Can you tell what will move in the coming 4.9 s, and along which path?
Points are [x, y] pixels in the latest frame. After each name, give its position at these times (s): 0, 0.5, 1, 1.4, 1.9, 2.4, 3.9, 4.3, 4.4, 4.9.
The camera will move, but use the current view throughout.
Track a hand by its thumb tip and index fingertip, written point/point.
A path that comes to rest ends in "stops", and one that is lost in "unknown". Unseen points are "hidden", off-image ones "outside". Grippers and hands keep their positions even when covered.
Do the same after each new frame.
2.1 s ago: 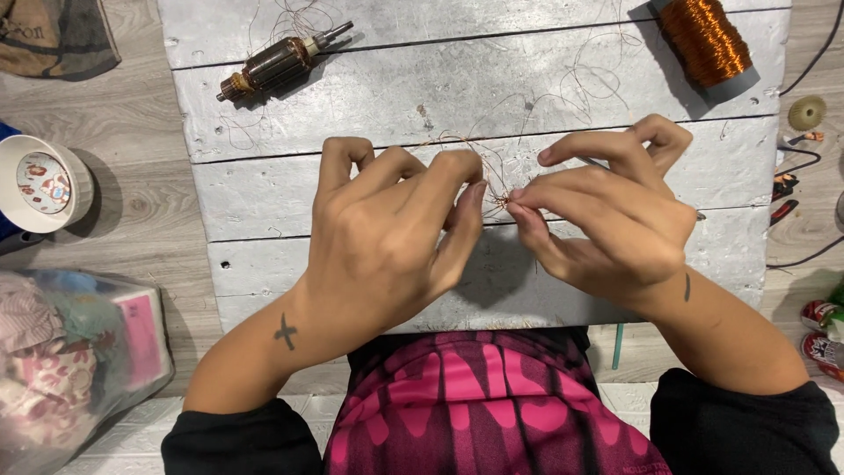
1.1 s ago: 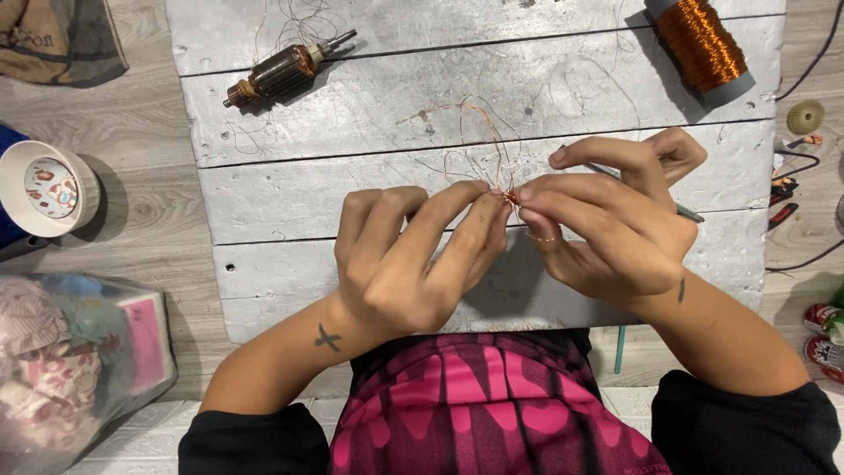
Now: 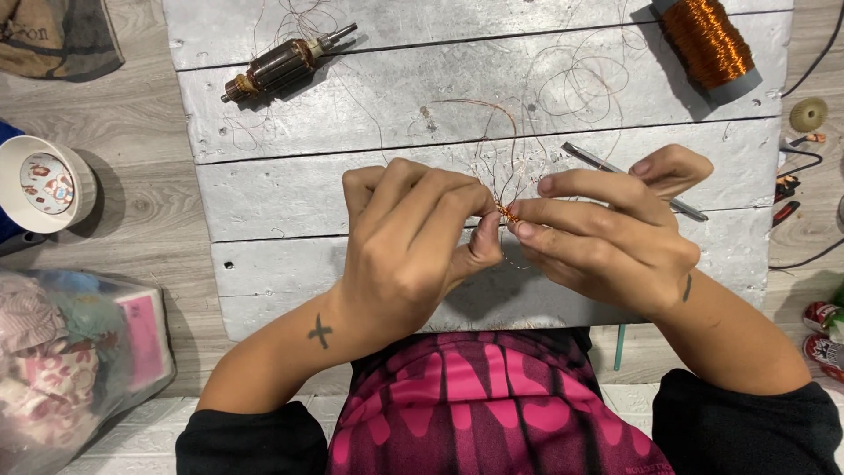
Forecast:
tangled bundle of thin copper wire: [506, 214] [519, 214] [509, 228] [506, 228] [503, 229] [496, 236] [511, 220] stops
left hand: [496, 195]/[481, 211] [470, 218]/[495, 205] [503, 223]/[492, 220] [493, 216]/[481, 223] [485, 214]/[486, 214] [479, 218]/[495, 204] [499, 224]/[493, 219] [498, 224]/[497, 203] [498, 225]/[497, 203] [495, 235]/[492, 194]
right hand: [528, 233]/[518, 229] [524, 221]/[545, 216] [516, 228]/[531, 227] [509, 232]/[527, 239] [509, 232]/[527, 239] [507, 247]/[521, 246] [528, 217]/[533, 210] [527, 220]/[531, 212] [528, 223]/[531, 214] [527, 227]/[531, 214]

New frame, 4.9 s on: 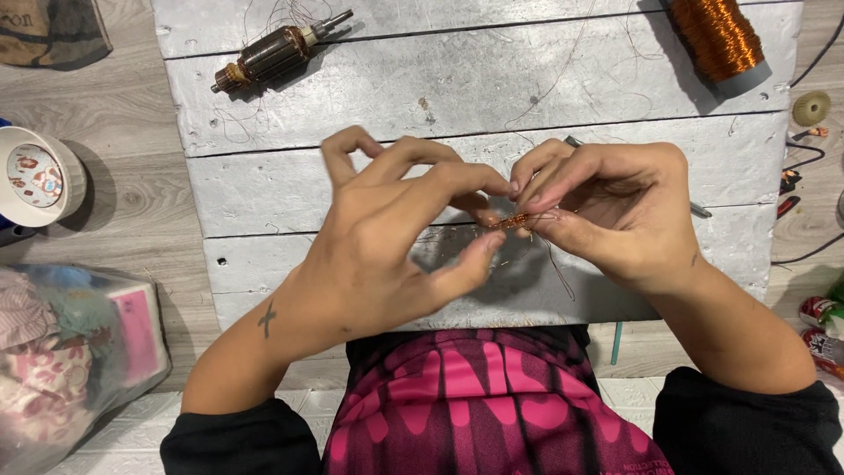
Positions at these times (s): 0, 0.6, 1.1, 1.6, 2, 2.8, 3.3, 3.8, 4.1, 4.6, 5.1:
tangled bundle of thin copper wire: [514, 220] [516, 214] [510, 215] [511, 219] [505, 231] [498, 220] [488, 232] [516, 206] [514, 194] [552, 200] [509, 168]
left hand: [500, 230]/[498, 187] [498, 224]/[497, 198] [489, 226]/[492, 202] [487, 229]/[504, 211] [485, 233]/[497, 245] [471, 239]/[417, 244] [366, 179]/[388, 246] [452, 210]/[461, 202] [436, 183]/[435, 186] [468, 204]/[463, 202] [513, 237]/[515, 231]
right hand: [533, 221]/[537, 208] [534, 209]/[536, 205] [531, 211]/[532, 206] [530, 215]/[527, 210] [526, 228]/[521, 221] [517, 216]/[526, 201] [540, 212]/[518, 208] [558, 204]/[620, 227] [561, 200]/[610, 220] [599, 243]/[598, 227] [526, 202]/[527, 127]

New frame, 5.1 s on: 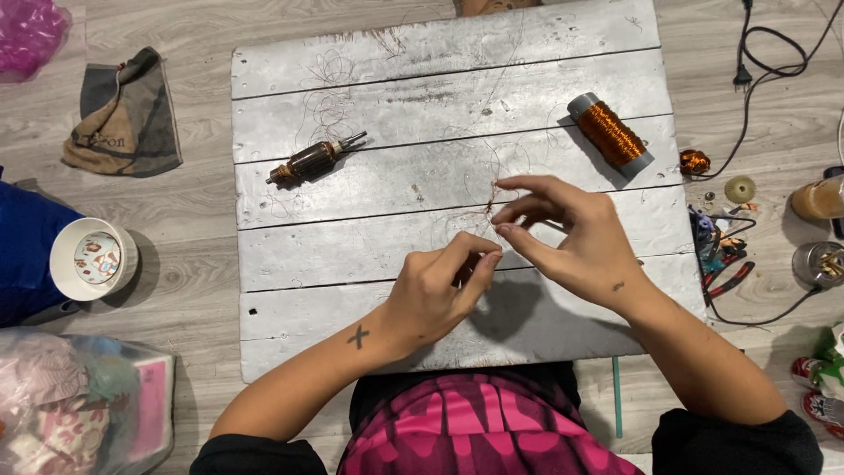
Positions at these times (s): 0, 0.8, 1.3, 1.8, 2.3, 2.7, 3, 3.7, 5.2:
tangled bundle of thin copper wire: [489, 208] [559, 195] [576, 171] [556, 178] [535, 209] [527, 196] [503, 197] [511, 207] [479, 214]
left hand: [496, 255]/[498, 253] [456, 219]/[453, 219] [454, 219]/[445, 210] [425, 204]/[425, 215] [446, 213]/[447, 209] [449, 208]/[459, 200] [503, 228]/[493, 200] [457, 203]/[463, 203] [480, 226]/[474, 213]
right hand: [503, 231]/[498, 183] [595, 196]/[567, 159] [576, 184]/[574, 142] [565, 183]/[550, 161] [549, 193]/[530, 184] [516, 196]/[516, 177] [506, 209]/[498, 181] [513, 209]/[502, 196] [557, 219]/[545, 214]

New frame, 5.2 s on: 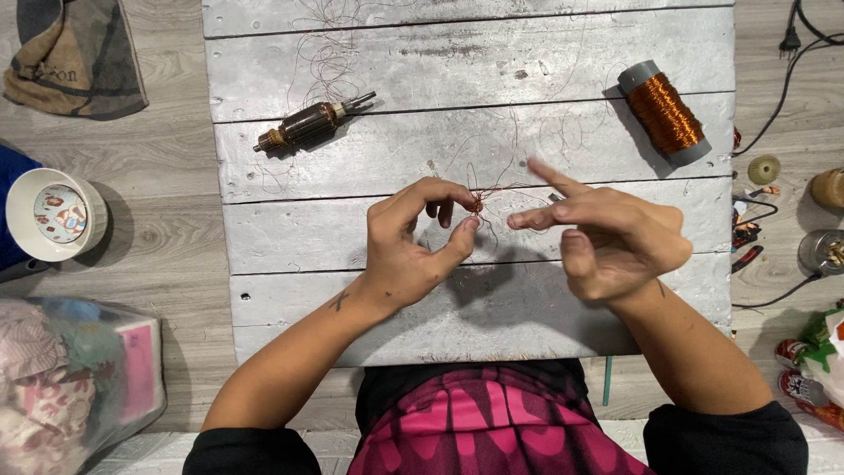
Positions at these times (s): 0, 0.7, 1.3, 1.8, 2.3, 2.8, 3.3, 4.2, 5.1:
tangled bundle of thin copper wire: [476, 202] [460, 192] [464, 196] [462, 196] [470, 201] [466, 201] [475, 201] [426, 165] [429, 170]
left hand: [475, 216]/[470, 201] [468, 200]/[454, 186] [474, 203]/[467, 182] [471, 203]/[464, 181] [479, 207]/[471, 190] [467, 204]/[459, 181] [481, 229]/[470, 182] [453, 191]/[430, 169] [435, 192]/[430, 175]
right hand: [570, 220]/[557, 215] [531, 206]/[557, 198] [523, 199]/[551, 186] [511, 213]/[520, 211] [520, 200]/[517, 210] [500, 210]/[509, 181] [524, 176]/[508, 166] [477, 236]/[502, 195] [515, 191]/[495, 180]

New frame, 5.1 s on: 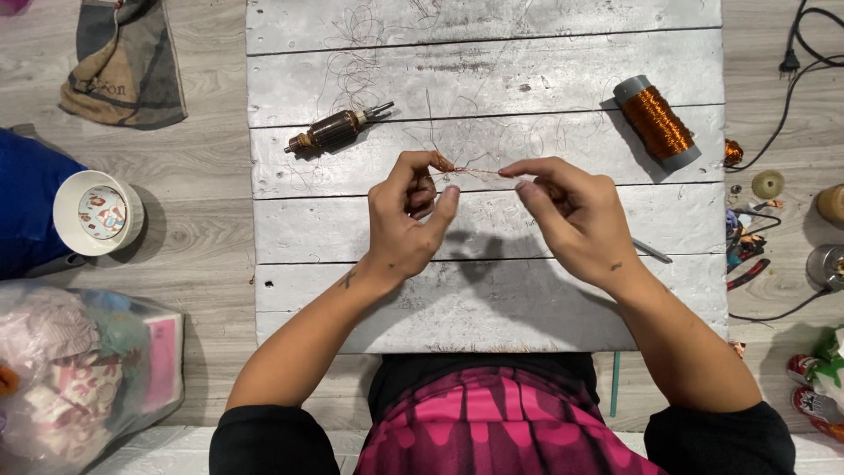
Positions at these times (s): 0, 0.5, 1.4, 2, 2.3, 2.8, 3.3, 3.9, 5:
tangled bundle of thin copper wire: [444, 165] [456, 170] [498, 220] [500, 221] [500, 222] [499, 223] [511, 224] [512, 232] [512, 242]
left hand: [450, 186]/[445, 170] [476, 191]/[473, 162] [497, 229]/[503, 231] [495, 233]/[498, 233] [497, 233]/[497, 233] [497, 234]/[498, 231] [500, 237]/[496, 229] [500, 239]/[500, 229] [493, 236]/[496, 240]
right hand: [524, 185]/[505, 175] [490, 221]/[464, 238] [523, 213]/[516, 193] [519, 219]/[528, 206] [525, 217]/[527, 214] [510, 233]/[517, 209] [520, 222]/[521, 226] [519, 232]/[524, 233] [526, 235]/[566, 253]

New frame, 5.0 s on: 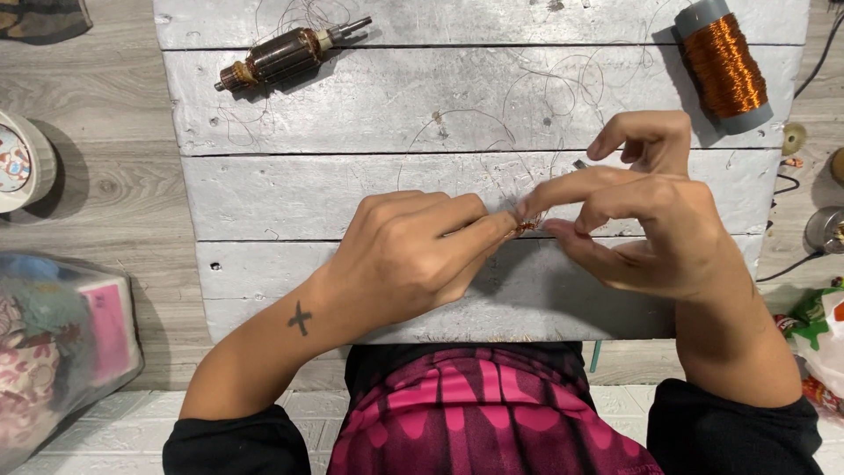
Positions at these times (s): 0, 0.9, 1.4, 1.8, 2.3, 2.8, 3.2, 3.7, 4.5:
tangled bundle of thin copper wire: [526, 226] [528, 243] [527, 246] [532, 251] [526, 234] [495, 176] [486, 164] [494, 182] [501, 233]
left hand: [504, 220]/[508, 226] [505, 244]/[504, 248] [508, 246]/[513, 251] [512, 251]/[519, 257] [515, 239]/[533, 234] [490, 185]/[502, 206] [481, 173]/[492, 199] [491, 193]/[494, 220] [493, 235]/[511, 242]
right hand: [543, 214]/[593, 243] [551, 260]/[562, 261] [552, 259]/[561, 241] [547, 259]/[550, 248] [561, 240]/[568, 226] [598, 171]/[631, 153] [589, 217]/[590, 154] [546, 170]/[568, 171] [563, 209]/[571, 206]

